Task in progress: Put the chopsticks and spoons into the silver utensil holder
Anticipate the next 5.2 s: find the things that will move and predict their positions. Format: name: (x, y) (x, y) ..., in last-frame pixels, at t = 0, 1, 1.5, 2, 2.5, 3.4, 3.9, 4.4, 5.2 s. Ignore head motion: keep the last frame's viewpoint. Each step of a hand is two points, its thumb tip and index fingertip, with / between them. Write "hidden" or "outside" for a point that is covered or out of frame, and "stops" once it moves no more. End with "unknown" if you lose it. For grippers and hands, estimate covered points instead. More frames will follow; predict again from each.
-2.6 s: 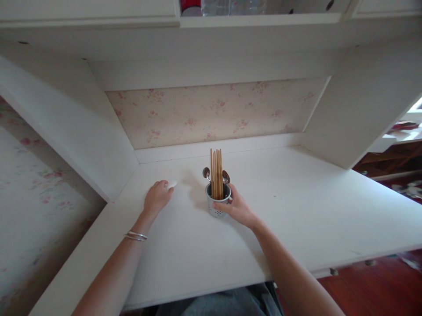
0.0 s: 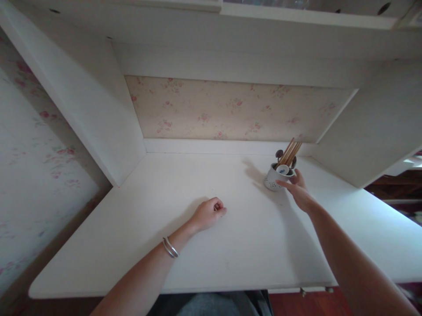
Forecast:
left hand: (226, 210)/(223, 211) (215, 197)/(217, 200) (217, 198)/(217, 202) stops
right hand: (277, 181)/(291, 168) (211, 194)/(209, 197) (215, 202)/(212, 199) stops

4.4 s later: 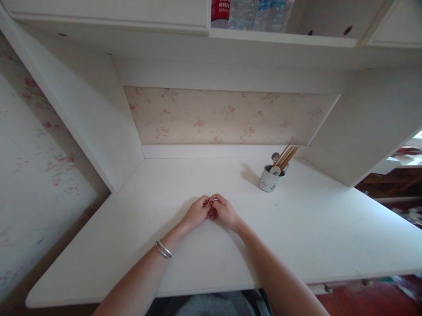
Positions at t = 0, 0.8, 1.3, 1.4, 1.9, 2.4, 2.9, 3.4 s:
right hand: (213, 206)/(209, 203) (213, 205)/(209, 203) (213, 206)/(209, 203) (213, 205)/(209, 203) (213, 205)/(210, 203) (213, 205)/(209, 203) (213, 204)/(209, 202) (267, 182)/(291, 177)

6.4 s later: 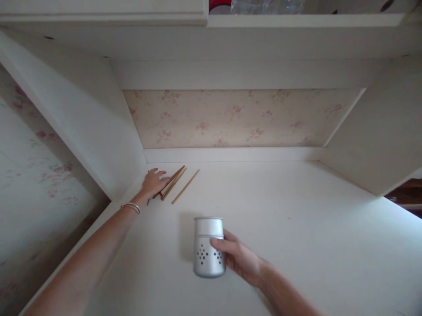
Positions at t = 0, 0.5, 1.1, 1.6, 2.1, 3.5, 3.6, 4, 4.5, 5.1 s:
silver utensil holder: (209, 248) (206, 206) (207, 196) (194, 170) (189, 169) stops
bunch of chopsticks and spoons: (167, 184) (165, 183) (161, 179) (155, 181) (153, 180) (149, 187) stops
left hand: (170, 178)/(166, 174) (178, 182)/(173, 183) (168, 171)/(165, 173) (155, 172)/(152, 182) (151, 176)/(151, 181) (216, 218)/(221, 222) stops
right hand: (213, 240)/(204, 233) (207, 204)/(204, 200) (208, 195)/(207, 190) (189, 178)/(198, 165) (190, 186)/(203, 171) (211, 229)/(208, 232) stops

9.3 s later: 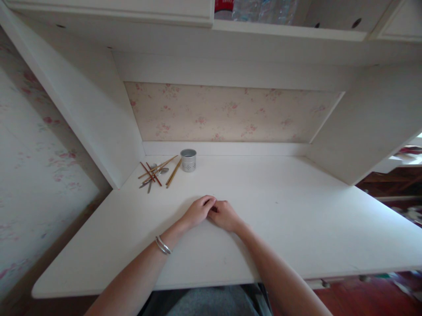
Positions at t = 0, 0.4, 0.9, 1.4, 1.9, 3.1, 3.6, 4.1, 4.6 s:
silver utensil holder: (189, 161) (189, 161) (189, 161) (189, 161) (189, 161) (199, 165) (217, 192) (216, 197) (217, 197)
bunch of chopsticks and spoons: (154, 173) (154, 173) (154, 173) (158, 171) (166, 173) (170, 203) (165, 206) stops
left hand: (214, 199)/(218, 202) (214, 199)/(218, 203) (215, 200)/(218, 204) (173, 164)/(168, 159) (178, 171)/(176, 168) (171, 195)/(170, 190) (155, 203)/(156, 206) (164, 204)/(161, 209) (171, 194)/(167, 200)
right hand: (208, 211)/(205, 212) (209, 211)/(206, 212) (209, 211)/(206, 212) (206, 208)/(204, 212) (209, 209)/(205, 213) (202, 164)/(202, 164) (225, 192)/(223, 193) (227, 202)/(223, 194) (234, 199)/(232, 192)

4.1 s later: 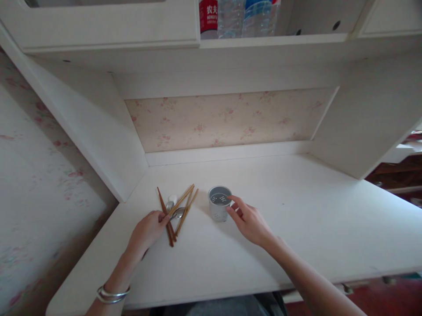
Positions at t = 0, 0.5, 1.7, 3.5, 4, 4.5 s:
silver utensil holder: (220, 204) (221, 203) (223, 205) (224, 202) (224, 202) (228, 197)
wooden chopstick: (177, 205) (171, 201) (220, 178) (220, 179) (221, 180) (220, 176)
wooden chopstick: hidden hidden hidden hidden (177, 208) (185, 183)
left hand: (169, 214)/(167, 220) (175, 203)/(172, 210) (222, 183)/(223, 187) (233, 212)/(221, 194) (233, 211)/(221, 193) (231, 212)/(226, 200)
right hand: (230, 208)/(226, 200) (238, 204)/(235, 197) (223, 213)/(224, 193) unknown

